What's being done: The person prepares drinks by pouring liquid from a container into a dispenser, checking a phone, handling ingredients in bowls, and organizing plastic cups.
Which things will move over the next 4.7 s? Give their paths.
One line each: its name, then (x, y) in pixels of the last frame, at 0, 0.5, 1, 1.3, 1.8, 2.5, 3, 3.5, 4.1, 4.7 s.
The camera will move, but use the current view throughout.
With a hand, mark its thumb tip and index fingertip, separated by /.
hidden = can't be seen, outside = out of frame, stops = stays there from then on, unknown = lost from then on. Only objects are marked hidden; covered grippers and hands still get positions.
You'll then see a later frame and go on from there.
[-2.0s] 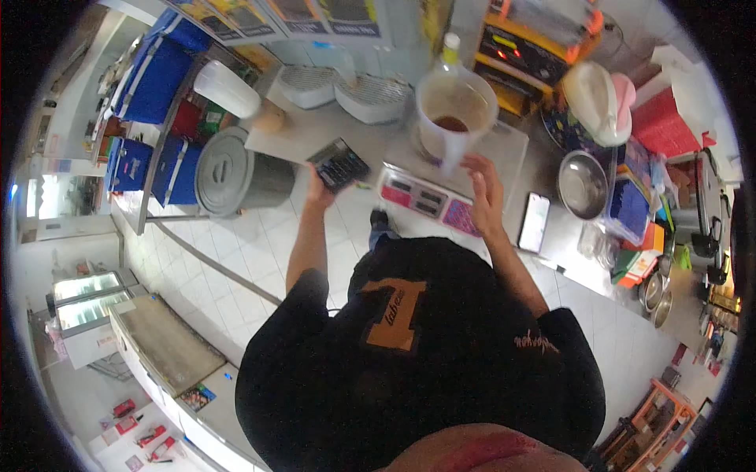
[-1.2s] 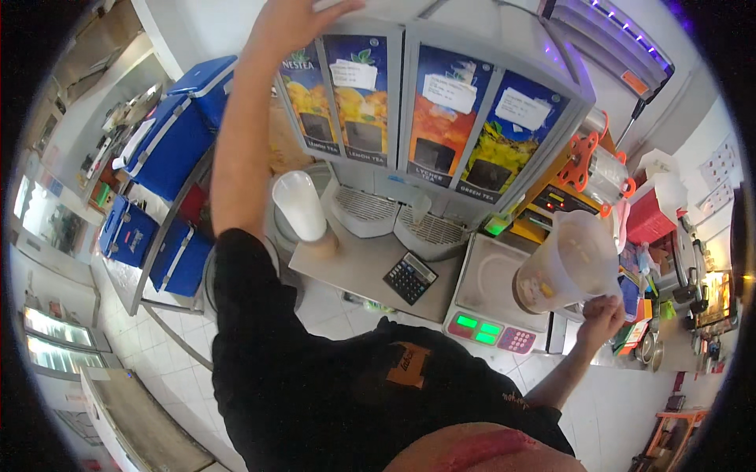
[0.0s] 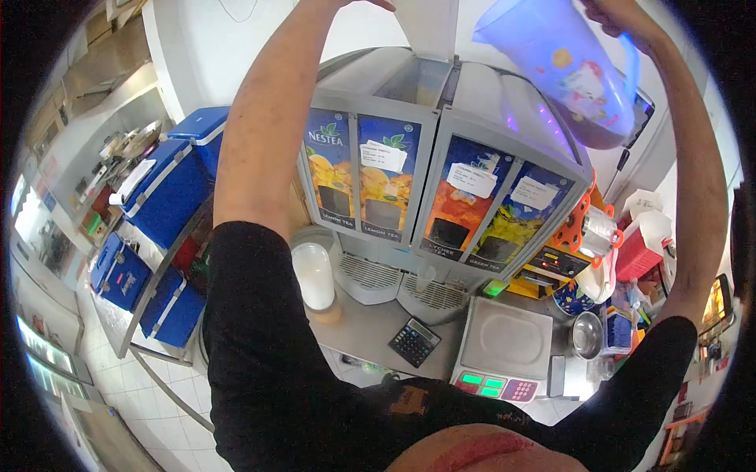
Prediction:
translucent plastic pitcher: (558, 68) (496, 70) (455, 70) (439, 69) (497, 79) (536, 321) (464, 299) (463, 289) (462, 286) (457, 286)
gray dispenser lid: (425, 26) (410, 25) hidden hidden hidden hidden hidden hidden hidden hidden
left hand: outside outside outside outside outside (379, 84)/(380, 78) (430, 267)/(426, 251) (442, 345)/(438, 325) (467, 312)/(442, 285) (464, 306)/(436, 282)
right hand: outside/(587, 1) (436, 16)/(465, 8) (417, 68)/(430, 44) (429, 81)/(440, 59) (480, 33)/(496, 22) (585, 331)/(586, 329) (475, 303)/(480, 306) (467, 297)/(480, 296) (460, 300)/(465, 304) (452, 313)/(472, 297)

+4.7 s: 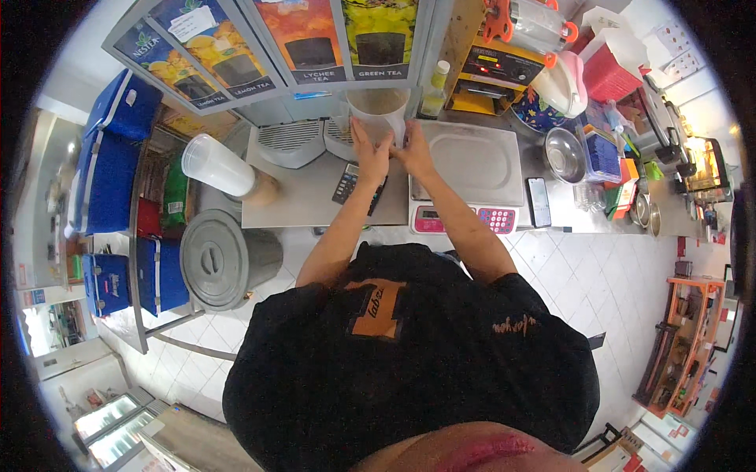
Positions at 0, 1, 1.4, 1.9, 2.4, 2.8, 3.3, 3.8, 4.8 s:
translucent plastic pitcher: (379, 116) (382, 115) (378, 119) (368, 116) (360, 117) (359, 116) (359, 117) (358, 117) (375, 116)
left hand: (391, 133)/(353, 118) (386, 127)/(345, 111) (381, 129)/(343, 118) (368, 132)/(343, 135) (361, 133)/(357, 143) (359, 132)/(358, 142) (359, 133)/(354, 142) (356, 133)/(343, 141) (375, 132)/(345, 126)
right hand: (384, 146)/(405, 123) (394, 157)/(421, 121) (452, 204)/(453, 197) (530, 228)/(556, 221) (527, 216)/(537, 201) (526, 232)/(544, 206) (523, 216)/(537, 199) (525, 214)/(537, 198) (454, 206)/(451, 200)

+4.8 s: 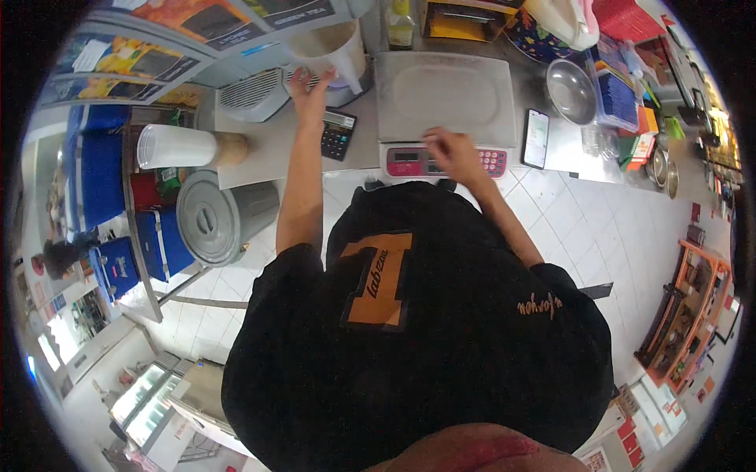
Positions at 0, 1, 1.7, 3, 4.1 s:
black calculator: (335, 135) (331, 137) (313, 142) (307, 143) (307, 143)
left hand: (328, 75)/(299, 72) (332, 79)/(312, 77) (336, 155)/(296, 136) (379, 193)/(357, 182) (597, 267)/(599, 256)
right hand: (427, 148)/(425, 140) (338, 170)/(346, 145) (417, 186)/(420, 182) (492, 89)/(489, 74) (535, 314)/(533, 311)

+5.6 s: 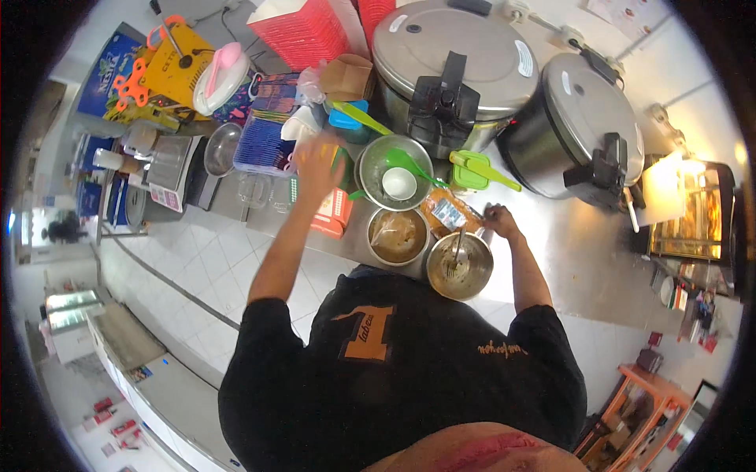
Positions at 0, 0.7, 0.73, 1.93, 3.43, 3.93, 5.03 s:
clear pouch of brown food: (452, 212) (474, 213) (474, 212) (490, 211) (320, 106) (335, 115) (317, 111)
clear plastic bag of small cups: (311, 86) (309, 81) (309, 78) (302, 79) (320, 83) (333, 75) (313, 80)
left hand: (343, 161)/(341, 143) (342, 94)/(345, 82) (343, 90)/(345, 79) (350, 83)/(352, 67) (315, 90)/(313, 71) (319, 83)/(323, 79) (302, 122)/(315, 109)
right hand: (484, 220)/(490, 217) (512, 208)/(511, 207) (513, 210)/(512, 209) (545, 224)/(547, 224) (346, 86)/(351, 83) (337, 103)/(342, 101) (324, 168)/(335, 153)

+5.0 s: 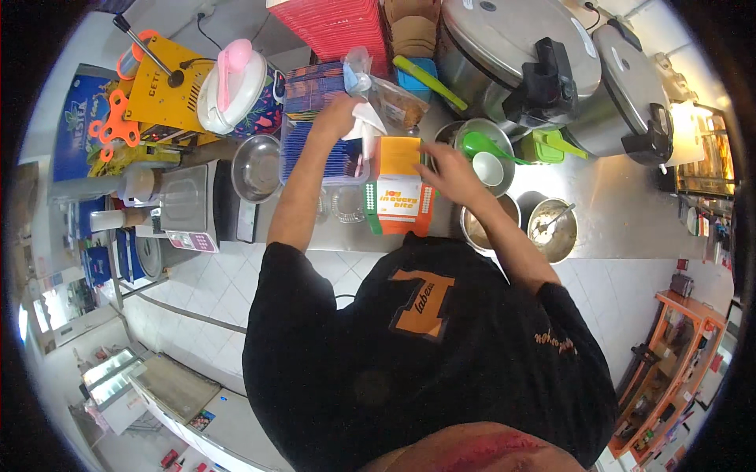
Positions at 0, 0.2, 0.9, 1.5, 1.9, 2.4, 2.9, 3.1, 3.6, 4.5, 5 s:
clear pouch of brown food: (397, 105) (397, 105) (397, 105) (397, 105) (397, 105) (395, 107) (396, 114) (401, 112) (380, 81) stops
white paper napkins: (365, 124) (359, 155) (357, 143) (357, 123) (356, 130) stops
lime green tongs: (560, 144) (560, 144) (560, 144) (560, 144) (560, 144) (560, 144) (560, 144) (560, 144) (560, 144) (556, 144) (546, 136)
left hand: (353, 120)/(365, 103) (379, 123)/(385, 117) (343, 123)/(353, 131) (367, 139)/(357, 119) (378, 186)/(360, 167) (378, 193)/(357, 177) (366, 198)/(360, 181) (364, 199)/(357, 182) (370, 191)/(348, 180) (365, 203)/(346, 193) (368, 219)/(349, 206)
right hand: (416, 170)/(420, 151) (391, 181)/(393, 135) (404, 188)/(400, 147) (385, 168)/(377, 123) (401, 137)/(406, 105) (413, 97)/(406, 92) (421, 107)/(416, 103) (419, 104)/(416, 101) (369, 88)/(378, 78) (553, 154)/(562, 132) (563, 153)/(561, 133)

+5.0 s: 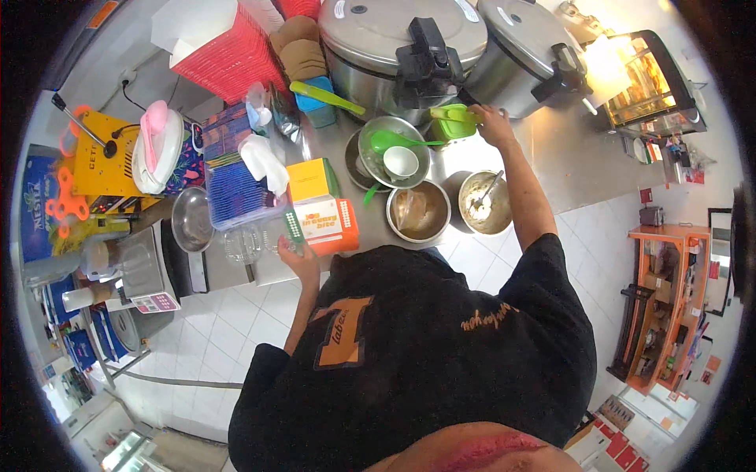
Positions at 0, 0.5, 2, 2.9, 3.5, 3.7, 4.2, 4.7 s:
small green lidded container: (452, 123) (451, 125) (303, 136) (304, 135) (298, 135) (298, 135) (298, 135) (308, 130)
lime green tongs: (455, 114) (453, 114) (302, 134) (305, 134) (315, 104) (304, 118) (310, 122) (316, 124)
left hand: (303, 242)/(283, 235) (314, 236)/(292, 225) (314, 213)/(295, 201) (312, 212)/(296, 201) (313, 212)/(298, 200) (312, 213)/(297, 202) (335, 167)/(320, 147) (301, 120)/(283, 127)
right hand: (479, 126)/(470, 107) (464, 141)/(462, 103) (327, 130)/(308, 126) (324, 126)/(315, 124) (324, 119)/(329, 111) (315, 132)/(326, 121) (339, 106)/(332, 94) (334, 104)/(334, 93)

